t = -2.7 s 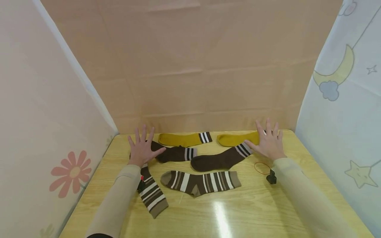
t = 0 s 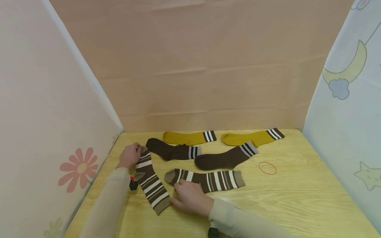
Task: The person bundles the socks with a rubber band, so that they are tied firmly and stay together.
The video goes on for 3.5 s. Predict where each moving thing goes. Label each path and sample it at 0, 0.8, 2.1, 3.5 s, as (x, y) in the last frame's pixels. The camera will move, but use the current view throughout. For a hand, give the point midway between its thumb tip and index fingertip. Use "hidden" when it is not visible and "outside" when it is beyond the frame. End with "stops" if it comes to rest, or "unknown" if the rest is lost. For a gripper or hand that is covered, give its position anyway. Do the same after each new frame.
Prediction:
brown and white striped sock: (148, 178) (147, 179) (151, 177) (174, 160)
right hand: (176, 200) (172, 206) (174, 198) (209, 158)

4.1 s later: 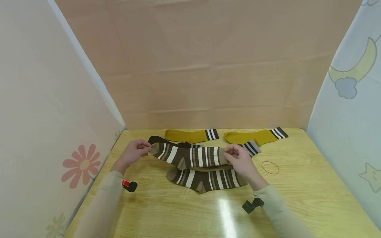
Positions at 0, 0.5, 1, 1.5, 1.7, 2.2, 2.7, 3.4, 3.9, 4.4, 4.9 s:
brown and white striped sock: (187, 157) (196, 158) (201, 162) (205, 168) (205, 171) (206, 176) (206, 177) (206, 177) (206, 176) stops
left hand: (152, 149) (159, 153) (166, 158) (169, 165) (170, 167) (170, 173) (171, 173) (172, 174) (172, 174) (172, 174) (175, 170)
right hand: (227, 154) (238, 153) (244, 155) (247, 162) (247, 165) (245, 170) (246, 173) (245, 176) (244, 172) (245, 170) (248, 165)

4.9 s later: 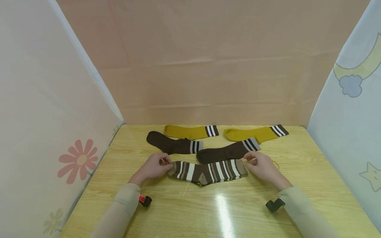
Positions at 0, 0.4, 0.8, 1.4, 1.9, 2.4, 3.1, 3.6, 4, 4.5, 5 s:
dark brown sock with grey striped cuff: (229, 153) (229, 153) (229, 153) (229, 153) (228, 153) (228, 153) (228, 153) (228, 153) (227, 153) (226, 151) (221, 151)
left hand: (174, 167) (181, 161) (191, 158) (204, 157) (205, 159) (204, 159) (204, 159) (204, 157) (203, 156) (199, 153) (193, 153)
right hand: (248, 163) (253, 156) (257, 148) (257, 145) (257, 146) (257, 146) (258, 147) (258, 147) (259, 146) (259, 141) (257, 139)

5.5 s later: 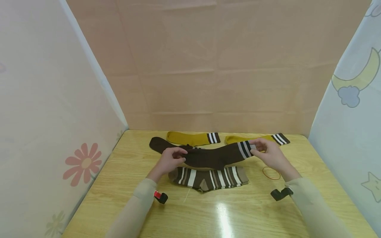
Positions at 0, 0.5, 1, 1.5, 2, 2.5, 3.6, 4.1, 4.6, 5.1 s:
brown and white striped sock: (208, 179) (208, 179) (208, 179) (208, 179) (208, 179) (208, 179) (208, 179) (208, 179) (208, 179) (216, 185)
dark brown sock with grey striped cuff: (217, 158) (213, 162) (209, 167) (207, 171) (206, 175) stops
left hand: (189, 159) (184, 160) (178, 163) (175, 167) (173, 170) (174, 173) stops
right hand: (254, 148) (251, 155) (248, 161) (246, 165) (244, 170) (244, 173) stops

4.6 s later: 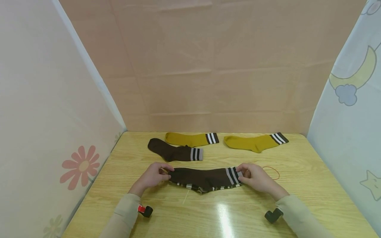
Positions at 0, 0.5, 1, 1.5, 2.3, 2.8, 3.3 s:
brown and white striped sock: (213, 188) (213, 187) (205, 184) stops
left hand: (174, 176) (175, 175) (177, 173) (177, 171) (157, 154) (154, 147) (155, 144)
right hand: (241, 177) (241, 174) (241, 169) (240, 164) (219, 155) (208, 155) (204, 153)

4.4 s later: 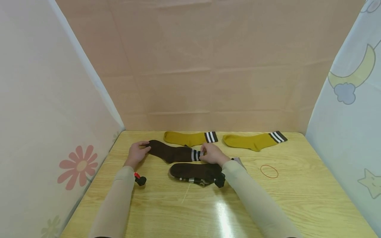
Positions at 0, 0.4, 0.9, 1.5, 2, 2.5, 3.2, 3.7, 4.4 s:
dark brown sock with grey striped cuff: (174, 154) (174, 155) (176, 155) (179, 153) (180, 153) (185, 152) (193, 152) (199, 155) (205, 162)
left hand: (151, 146) (151, 146) (150, 146) (150, 146) (151, 147) (155, 148) (162, 150) (167, 154) (173, 161)
right hand: (204, 157) (204, 157) (205, 156) (211, 150) (211, 150) (216, 148) (228, 146) (236, 146) (243, 148)

